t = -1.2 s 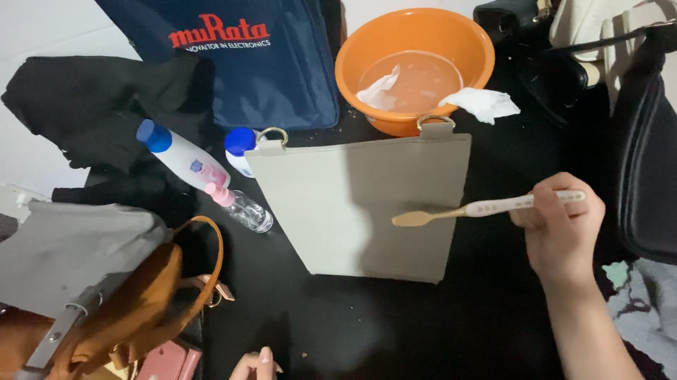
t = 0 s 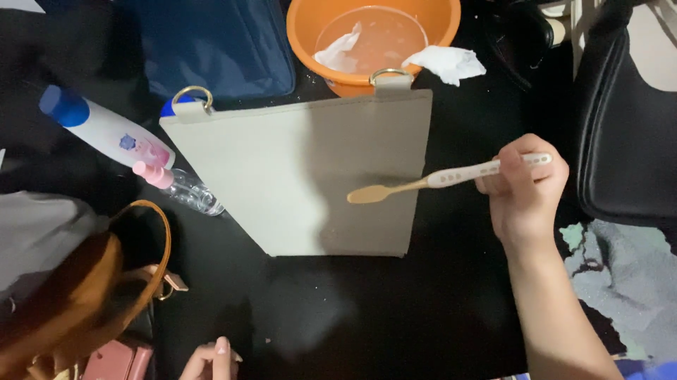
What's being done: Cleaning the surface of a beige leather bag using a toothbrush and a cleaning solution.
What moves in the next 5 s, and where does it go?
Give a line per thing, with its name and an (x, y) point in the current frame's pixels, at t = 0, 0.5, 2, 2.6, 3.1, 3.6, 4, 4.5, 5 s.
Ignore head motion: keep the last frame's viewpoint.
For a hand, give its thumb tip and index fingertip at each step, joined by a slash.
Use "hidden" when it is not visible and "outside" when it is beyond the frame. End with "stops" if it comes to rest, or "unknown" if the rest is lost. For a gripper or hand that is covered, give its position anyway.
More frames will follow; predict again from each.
white and tan toothbrush: (445, 177) (448, 179) (450, 175) (475, 170) (341, 310) (252, 321) (279, 282) (289, 281) (260, 200)
left hand: (223, 340)/(239, 367) (225, 338)/(243, 364) (230, 337)/(243, 364) (230, 335)/(248, 363) (378, 285)/(388, 290) (264, 341)/(277, 340) (263, 305)/(264, 291) (266, 295)/(268, 277) (221, 248)/(231, 206)
right hand: (505, 147)/(505, 176) (506, 149)/(506, 178) (507, 147)/(508, 175) (551, 153)/(511, 170) (448, 292)/(445, 301) (469, 262)/(468, 204) (476, 198)/(465, 170) (481, 190)/(465, 175) (485, 181)/(470, 174)

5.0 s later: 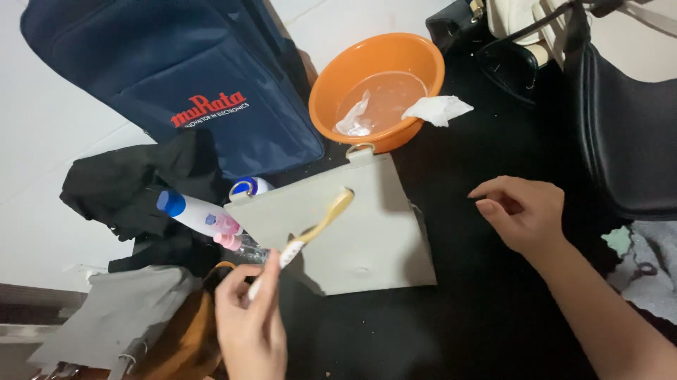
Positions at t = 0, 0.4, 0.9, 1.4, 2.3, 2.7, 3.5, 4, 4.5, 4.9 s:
white and tan toothbrush: (293, 248) (329, 304) (336, 296) (342, 271) (321, 274) (328, 242) (334, 273) (259, 261) (277, 269) (347, 307)
left hand: (269, 288)/(271, 256) (314, 307)/(304, 334) (299, 325)/(320, 296) (308, 310)/(328, 276) (305, 276)/(302, 307) (299, 294)/(315, 251) (315, 291)/(312, 300) (254, 301)/(253, 270) (269, 302)/(265, 288) (332, 310)/(321, 337)
right hand: (481, 203)/(474, 197) (473, 207)/(467, 203) (472, 201)/(467, 201) (475, 198)/(470, 200) (472, 198)/(470, 205) (472, 196)/(471, 204) (471, 199)/(468, 206) (472, 199)/(469, 205) (466, 200)/(465, 205) (464, 204)/(464, 210)

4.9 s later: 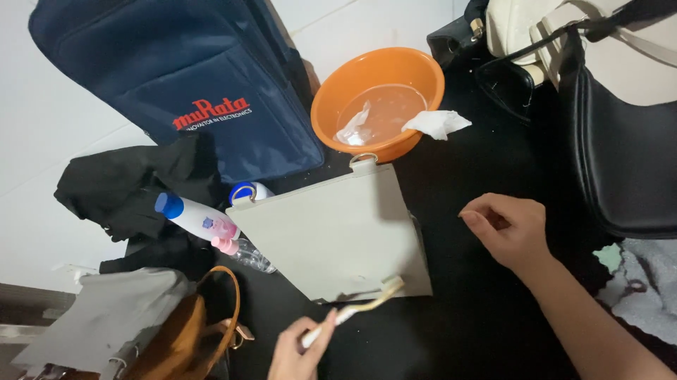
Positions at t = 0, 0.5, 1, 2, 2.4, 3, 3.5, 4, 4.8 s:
white and tan toothbrush: (345, 313) (332, 316) (316, 317) (293, 327) (211, 265) (247, 286) (255, 282) (277, 285) (271, 304)
left hand: (330, 316)/(318, 343) (317, 324)/(304, 345) (296, 326)/(289, 340) (271, 340)/(267, 342) (195, 320)/(199, 280) (228, 316)/(229, 307) (245, 332)/(247, 298) (241, 337)/(264, 298) (238, 329)/(268, 300)

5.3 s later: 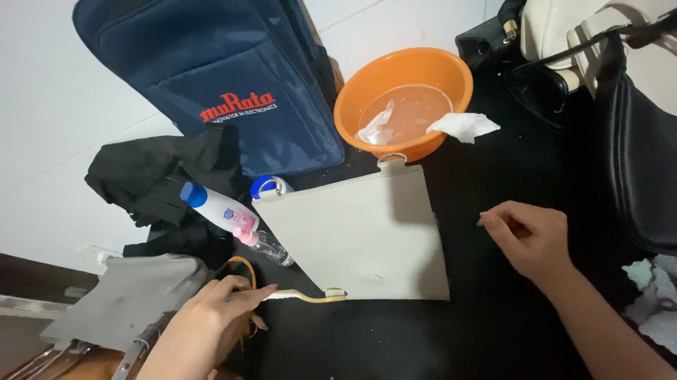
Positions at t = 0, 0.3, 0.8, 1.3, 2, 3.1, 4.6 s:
white and tan toothbrush: (277, 294) (307, 288) (380, 276) (360, 251) (328, 253) (316, 297) (260, 297)
left hand: (234, 339)/(279, 288) (260, 312)/(304, 277) (328, 290)/(371, 263) (307, 281)/(336, 243) (298, 291)/(307, 254) (288, 321)/(298, 295) (242, 325)/(251, 318)

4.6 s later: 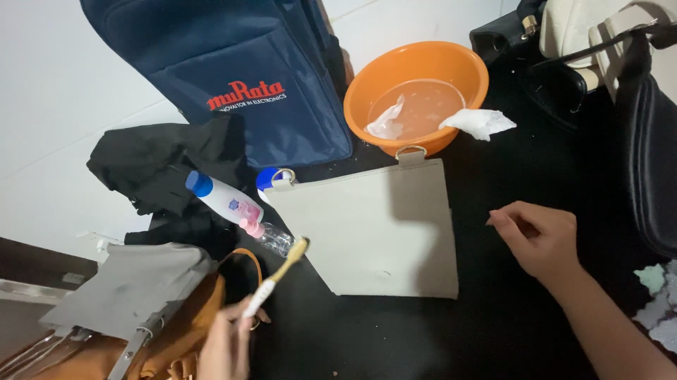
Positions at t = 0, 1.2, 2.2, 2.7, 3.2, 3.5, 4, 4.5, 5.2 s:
white and tan toothbrush: (263, 291) (271, 302) (274, 277) (321, 277) (333, 268) (333, 262) (423, 259) (350, 304) (333, 326)
left hand: (245, 319)/(253, 312) (259, 328)/(258, 320) (267, 307)/(266, 291) (338, 308)/(349, 291) (360, 303)/(375, 289) (363, 295)/(378, 281) (411, 293)/(424, 279) (353, 341)/(363, 320) (328, 354)/(339, 335)
right hand: (496, 218)/(492, 227) (493, 219)/(489, 228) (487, 221)/(479, 226) (485, 223)/(478, 229) (478, 225)/(471, 230) (478, 224)/(473, 231) (478, 222)/(476, 231) (476, 216)/(476, 231) (508, 268)/(505, 284)

